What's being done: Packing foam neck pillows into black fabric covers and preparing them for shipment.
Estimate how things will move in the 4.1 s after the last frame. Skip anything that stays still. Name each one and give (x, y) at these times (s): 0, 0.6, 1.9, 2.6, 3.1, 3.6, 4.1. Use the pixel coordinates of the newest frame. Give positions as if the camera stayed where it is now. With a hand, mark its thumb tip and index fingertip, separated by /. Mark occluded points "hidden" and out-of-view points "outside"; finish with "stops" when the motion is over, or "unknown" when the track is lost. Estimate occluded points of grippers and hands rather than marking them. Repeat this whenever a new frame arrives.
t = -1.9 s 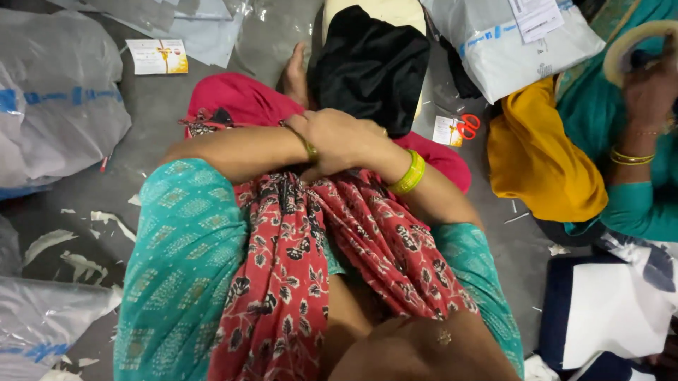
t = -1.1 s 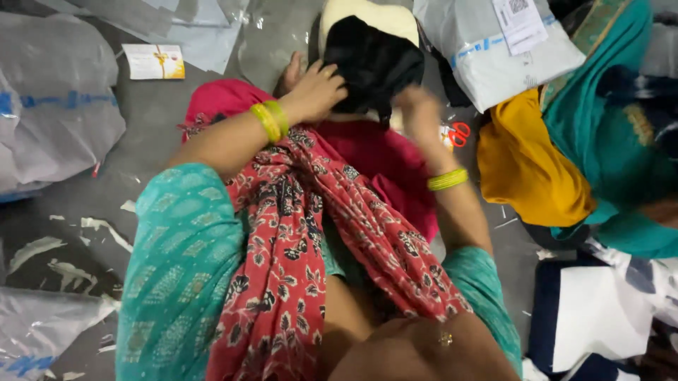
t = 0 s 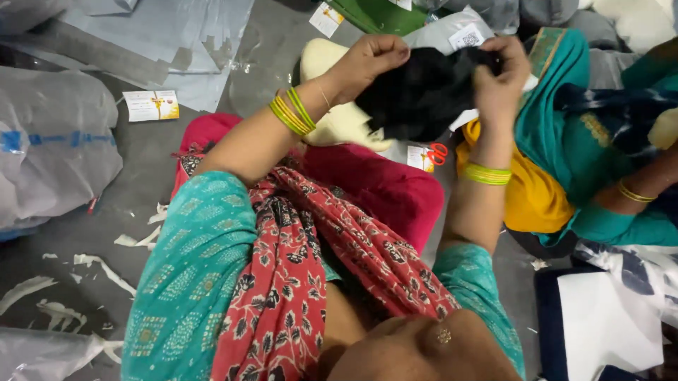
black fabric pillow cover: (422, 93) (369, 105) (371, 122) (370, 120) (353, 87) (350, 94) (419, 111)
left hand: (407, 56)/(404, 64) (403, 37)/(397, 55) (387, 99)/(388, 79) (377, 72)/(372, 63) unknown
right hand: (477, 72)/(488, 52) (413, 91)/(424, 74) (403, 95)/(410, 90) (402, 102)/(407, 92) (412, 112)/(419, 96) (433, 93)/(435, 85) (492, 79)/(488, 82)

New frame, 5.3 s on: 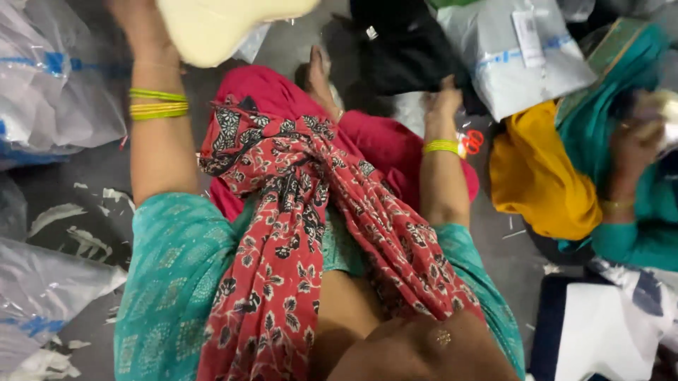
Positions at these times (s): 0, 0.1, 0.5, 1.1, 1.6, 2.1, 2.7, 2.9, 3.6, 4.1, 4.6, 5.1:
black fabric pillow cover: (403, 44) (376, 49) (379, 45) (386, 44) (385, 41) (384, 54) (387, 54) (386, 59) (374, 53) (347, 37) stops
cream foam neck pillow: hidden (198, 27) (189, 18) (252, 37) (266, 41) (261, 41) (268, 46) (264, 49) (392, 72) (437, 87) (407, 81) (415, 84)
right hand: (456, 74)/(452, 76) (430, 83)/(435, 87) (361, 108)/(364, 83) (400, 63)/(398, 56) (387, 63)/(394, 51) (422, 53)/(419, 53) (391, 73)/(389, 60) (393, 73)/(399, 55) (435, 94)/(448, 46) (442, 122)/(465, 61) (389, 127)/(412, 70) (473, 69)/(452, 52)

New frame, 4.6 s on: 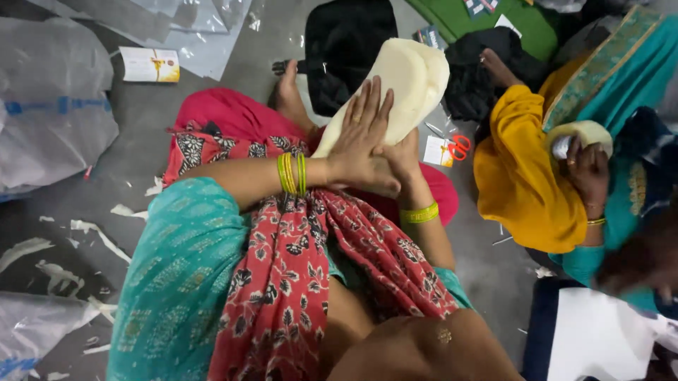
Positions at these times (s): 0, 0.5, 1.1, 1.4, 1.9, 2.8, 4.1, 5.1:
black fabric pillow cover: (347, 51) (347, 51) (347, 51) (347, 51) (347, 51) (347, 51) (359, 76) hidden
cream foam neck pillow: (392, 97) (399, 105) (410, 73) (412, 68) (417, 63) (474, 79) (465, 76) (364, 113)
left hand: (402, 185)/(387, 91) (307, 45)/(330, 38) (363, 90)/(371, 73) (349, 92)/(361, 69) (363, 105)/(370, 77) (389, 118)/(379, 27) (374, 45)/(374, 39) unknown
right hand: (376, 144)/(394, 96) (448, 94)/(428, 81) (471, 123)/(454, 95) (468, 127)/(452, 101) (470, 135)/(454, 96) (480, 137)/(508, 105) (460, 84)/(487, 62) (380, 122)/(390, 75)

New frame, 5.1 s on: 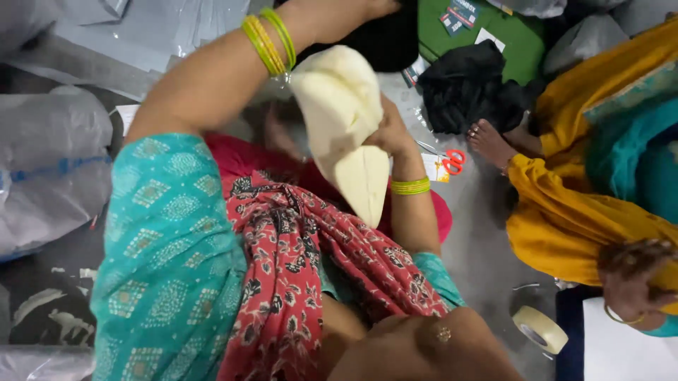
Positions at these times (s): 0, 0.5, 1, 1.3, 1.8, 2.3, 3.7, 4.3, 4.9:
black fabric pillow cover: hidden hidden (297, 91) (396, 5) (402, 53) (411, 35) (392, 54) (381, 73) (378, 71)
cream foam neck pillow: (343, 125) (362, 104) (363, 117) (367, 108) (336, 163) (357, 118) (350, 141) (338, 169) (344, 167)
right hand: (359, 132)/(364, 88) (354, 124)/(360, 71) (355, 118)/(374, 72) (369, 103)/(400, 66) (402, 98)/(408, 95) (366, 100)/(410, 67) (365, 107)/(391, 82) (376, 108)/(384, 94) (355, 127)/(368, 94)

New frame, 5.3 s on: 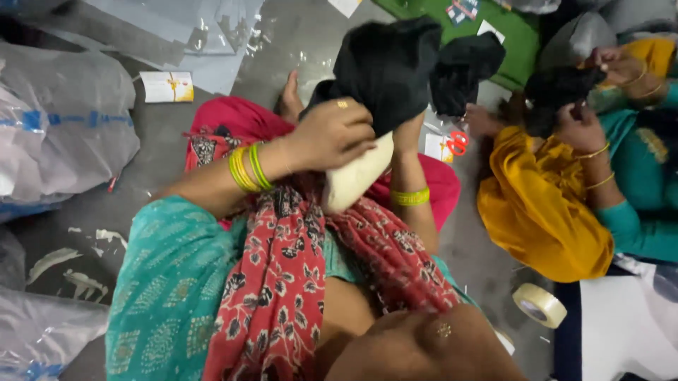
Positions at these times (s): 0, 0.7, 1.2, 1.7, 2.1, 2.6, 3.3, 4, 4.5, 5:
black fabric pillow cover: (383, 72) (436, 72) (446, 82) (412, 97) (412, 71) hidden (367, 111) (393, 67) (382, 61) (384, 73)
cream foam neck pillow: (358, 169) (365, 166) (366, 188) (370, 193) (361, 185) (351, 197) (351, 205) (358, 135) (354, 166) (360, 169)
left hand: (372, 154)/(365, 139) (382, 141)/(380, 119) (365, 163)/(356, 160) (320, 108)/(319, 109) (333, 136)/(327, 105) (344, 173)/(343, 166) (306, 105)/(311, 89) (341, 158)/(346, 87) (329, 108)/(333, 101) (339, 157)/(333, 148)
right hand: (398, 102)/(399, 89) (416, 112)/(429, 92) (404, 123)/(415, 105) (401, 124)/(415, 99) (386, 126)/(401, 99) (393, 130)/(413, 103) (397, 126)/(406, 101) (391, 112)/(390, 97) (400, 115)/(409, 107) (376, 129)/(381, 123)

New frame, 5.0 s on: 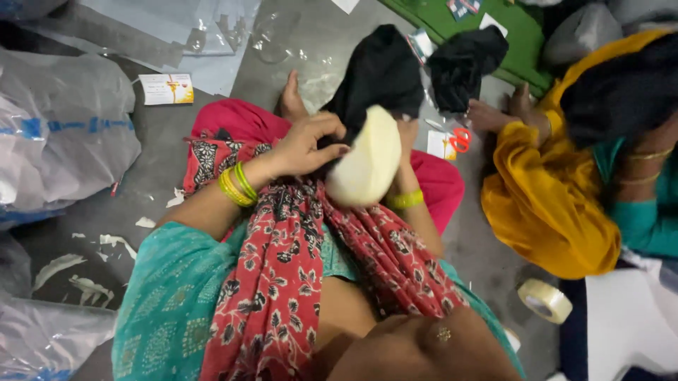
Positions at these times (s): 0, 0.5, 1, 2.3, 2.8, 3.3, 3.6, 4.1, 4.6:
black fabric pillow cover: (379, 76) (392, 69) (420, 198) (420, 198) (420, 198) (363, 122) (370, 133) (352, 131) (361, 121)
cream foam neck pillow: (367, 159) (365, 119) (345, 88) (392, 135) (400, 153) (367, 161) (374, 176) (353, 178) (348, 178)
left hand: (343, 150)/(337, 140) (350, 164)/(341, 96) (320, 79)/(349, 32) (377, 143)/(382, 92) (378, 166)/(395, 125) (342, 130)/(347, 128) (343, 128)/(345, 126) (355, 127)/(348, 131) (360, 141)/(350, 130)
right hand: (382, 117)/(387, 111) (379, 118)/(371, 108) (368, 210)/(356, 180) (406, 195)/(452, 101) (391, 167)/(426, 130) (374, 182)/(403, 142) (387, 211)/(408, 165) (364, 214)/(381, 162) (356, 203)/(372, 159)

